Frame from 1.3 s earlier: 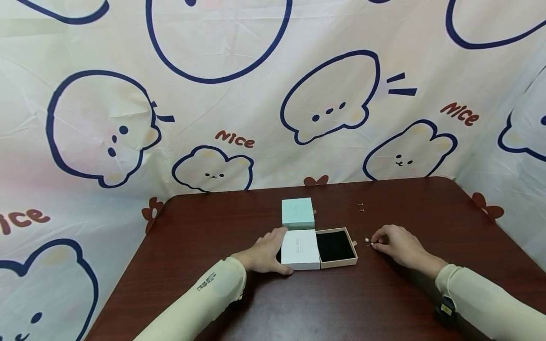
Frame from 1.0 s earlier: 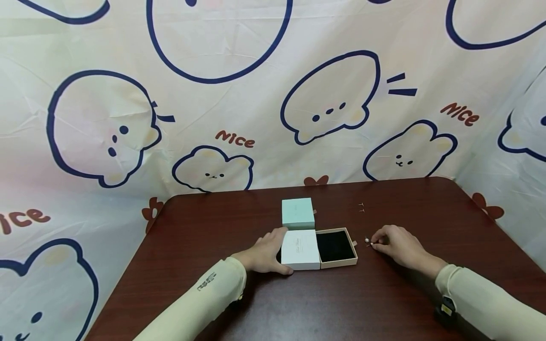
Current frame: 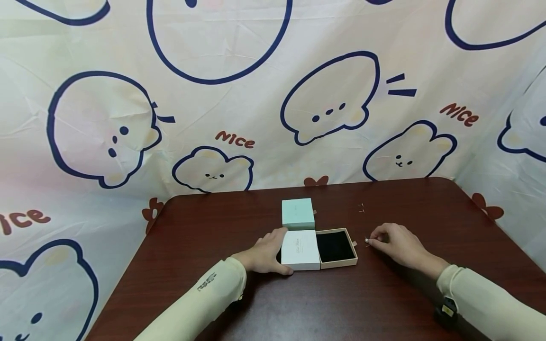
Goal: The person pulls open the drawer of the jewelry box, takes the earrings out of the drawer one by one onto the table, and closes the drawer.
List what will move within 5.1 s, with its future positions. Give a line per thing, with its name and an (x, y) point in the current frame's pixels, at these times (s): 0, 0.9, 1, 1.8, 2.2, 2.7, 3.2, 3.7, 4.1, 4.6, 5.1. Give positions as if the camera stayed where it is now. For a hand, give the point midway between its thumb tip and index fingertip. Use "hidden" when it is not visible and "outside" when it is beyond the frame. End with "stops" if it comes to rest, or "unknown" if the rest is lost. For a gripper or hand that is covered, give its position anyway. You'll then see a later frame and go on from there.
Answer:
right hand: (364, 242) (354, 242) (353, 243) (348, 244) stops

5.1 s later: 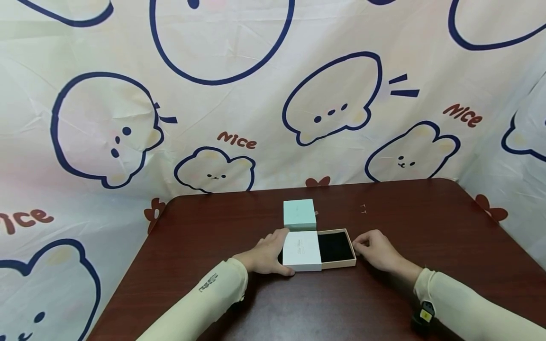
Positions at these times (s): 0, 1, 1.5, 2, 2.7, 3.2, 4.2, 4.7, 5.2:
right hand: (347, 247) (347, 249) (346, 249) (346, 249) (346, 249) (345, 249) (339, 249) (337, 250) (335, 250)

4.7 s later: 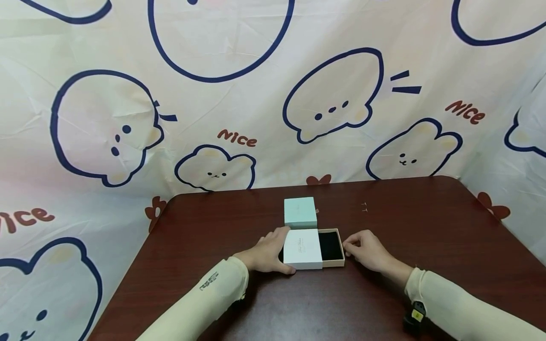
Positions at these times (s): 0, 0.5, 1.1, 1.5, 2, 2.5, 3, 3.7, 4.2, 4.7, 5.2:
right hand: (337, 248) (335, 248) (333, 248) (331, 248) (329, 249) (328, 249) (326, 248) (323, 249) stops

